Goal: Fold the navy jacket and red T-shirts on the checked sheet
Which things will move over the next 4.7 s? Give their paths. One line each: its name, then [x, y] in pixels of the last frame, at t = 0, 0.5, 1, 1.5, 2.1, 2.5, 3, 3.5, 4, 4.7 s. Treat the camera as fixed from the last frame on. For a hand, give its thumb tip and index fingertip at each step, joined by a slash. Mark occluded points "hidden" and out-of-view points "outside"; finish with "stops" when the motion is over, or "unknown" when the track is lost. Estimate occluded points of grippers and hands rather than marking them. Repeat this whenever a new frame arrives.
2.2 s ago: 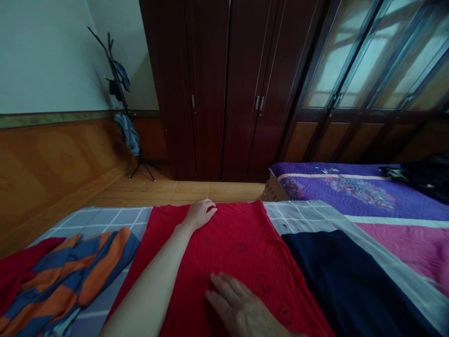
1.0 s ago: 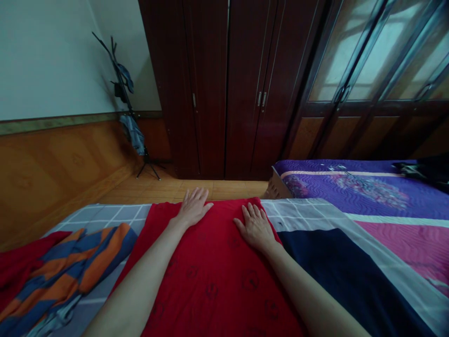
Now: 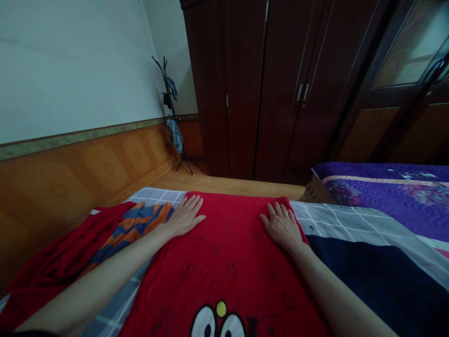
red T-shirt with cartoon eyes: [228, 271] [227, 282] [232, 287] [230, 286] [229, 289] [227, 290] [225, 289] [224, 290] [220, 304] [207, 326]
left hand: [205, 221]/[204, 205] [195, 241]/[195, 222] [236, 311]/[232, 259] [206, 310]/[211, 268] [209, 331]/[216, 284] [191, 321]/[198, 272] [189, 318]/[196, 270] [189, 316]/[194, 266] [195, 285]/[197, 246] outside/[186, 315]
right hand: [262, 215]/[270, 204] [262, 215]/[270, 204] [232, 244]/[230, 225] [236, 237]/[237, 219] [246, 228]/[249, 214] [225, 252]/[227, 227] [224, 261]/[226, 230] [219, 267]/[223, 239] [229, 280]/[236, 248] outside/[196, 320]

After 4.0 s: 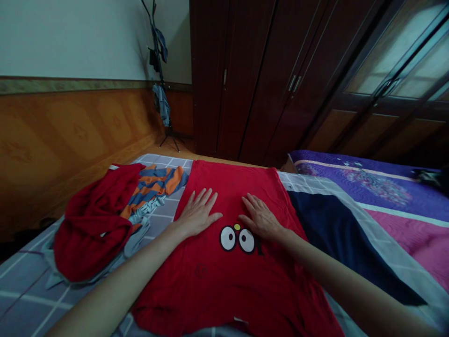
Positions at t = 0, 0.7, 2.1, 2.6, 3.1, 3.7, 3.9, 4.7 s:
red T-shirt with cartoon eyes: [236, 227] [235, 232] [238, 236] [239, 234] [240, 231] [238, 210] [237, 207] [236, 212]
left hand: [222, 215]/[217, 196] [217, 262]/[219, 230] [150, 299]/[170, 294] unknown
right hand: [241, 214]/[243, 197] [226, 258]/[225, 232] [343, 326]/[313, 315] unknown

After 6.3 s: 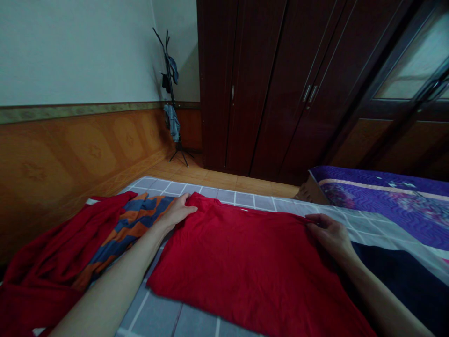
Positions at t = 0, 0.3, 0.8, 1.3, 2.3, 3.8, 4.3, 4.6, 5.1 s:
left hand: [196, 206]/[196, 199] [194, 206]/[195, 199] [195, 198]/[201, 192] [216, 197]/[218, 198] [167, 266]/[166, 259] [211, 268]/[205, 235] [272, 313]/[264, 264] [232, 287]/[228, 250] [236, 293]/[235, 255]
right hand: [309, 223]/[306, 218] [309, 224]/[304, 222] [308, 223]/[304, 221] [307, 222]/[305, 222] [327, 247]/[336, 255] [259, 263]/[271, 238] [267, 259]/[271, 238] [266, 259]/[270, 238] [250, 273]/[254, 246]

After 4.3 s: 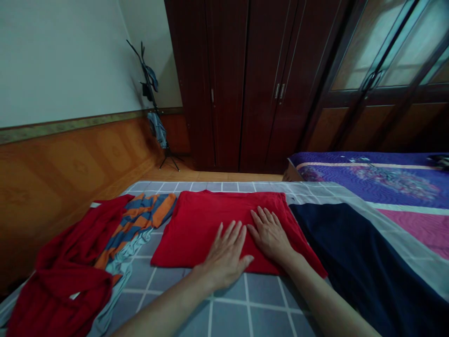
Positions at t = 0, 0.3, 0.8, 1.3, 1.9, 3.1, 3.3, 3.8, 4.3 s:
left hand: [251, 255]/[245, 228] [223, 247]/[218, 224] [226, 251]/[224, 227] [222, 234]/[224, 216] [202, 238]/[202, 221] [220, 214]/[219, 201] [214, 207]/[212, 195] [217, 202]/[215, 192] [207, 213]/[205, 200]
right hand: [249, 226]/[252, 212] [248, 225]/[251, 211] [235, 237]/[238, 219] [228, 240]/[226, 224] [253, 226]/[254, 212] [247, 225]/[250, 210] stops

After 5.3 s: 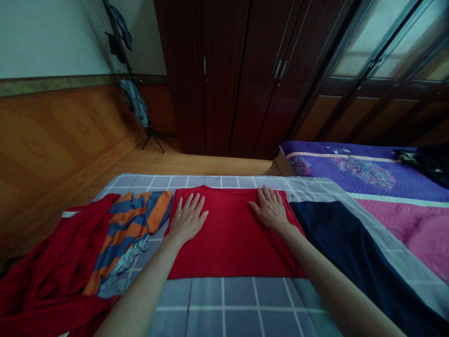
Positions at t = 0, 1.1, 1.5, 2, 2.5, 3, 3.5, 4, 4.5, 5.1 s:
left hand: [206, 212]/[204, 198] [207, 205]/[203, 191] [188, 195]/[186, 188] [185, 187]/[181, 187] [194, 196]/[192, 185] [219, 207]/[214, 193] [192, 249]/[191, 225] [203, 252]/[206, 230] [206, 252]/[207, 229] [207, 253]/[206, 228]
right hand: [250, 202]/[259, 189] [259, 205]/[266, 192] unknown

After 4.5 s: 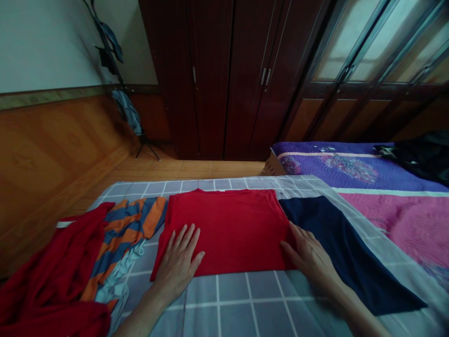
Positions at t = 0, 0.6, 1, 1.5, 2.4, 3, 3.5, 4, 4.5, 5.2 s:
red T-shirt with cartoon eyes: [226, 228] [230, 230] [231, 229] [230, 231] [195, 229] [193, 226] [194, 227] [211, 257] [215, 267] [214, 263]
left hand: [200, 253]/[201, 230] [201, 253]/[200, 230] [202, 253]/[200, 230] [200, 254]/[199, 230] [166, 222]/[170, 217] [165, 242]/[160, 213] [159, 258]/[150, 237] [175, 301]/[180, 263] [184, 267]/[184, 268] [176, 272]/[172, 276]
right hand: [285, 241]/[289, 223] [281, 228]/[291, 231] [281, 229]/[294, 238] [276, 231]/[278, 230] [166, 263]/[162, 239] [212, 266]/[201, 258] [221, 269]/[203, 260] [260, 279]/[252, 290] [201, 254]/[188, 242] [195, 248]/[188, 231]

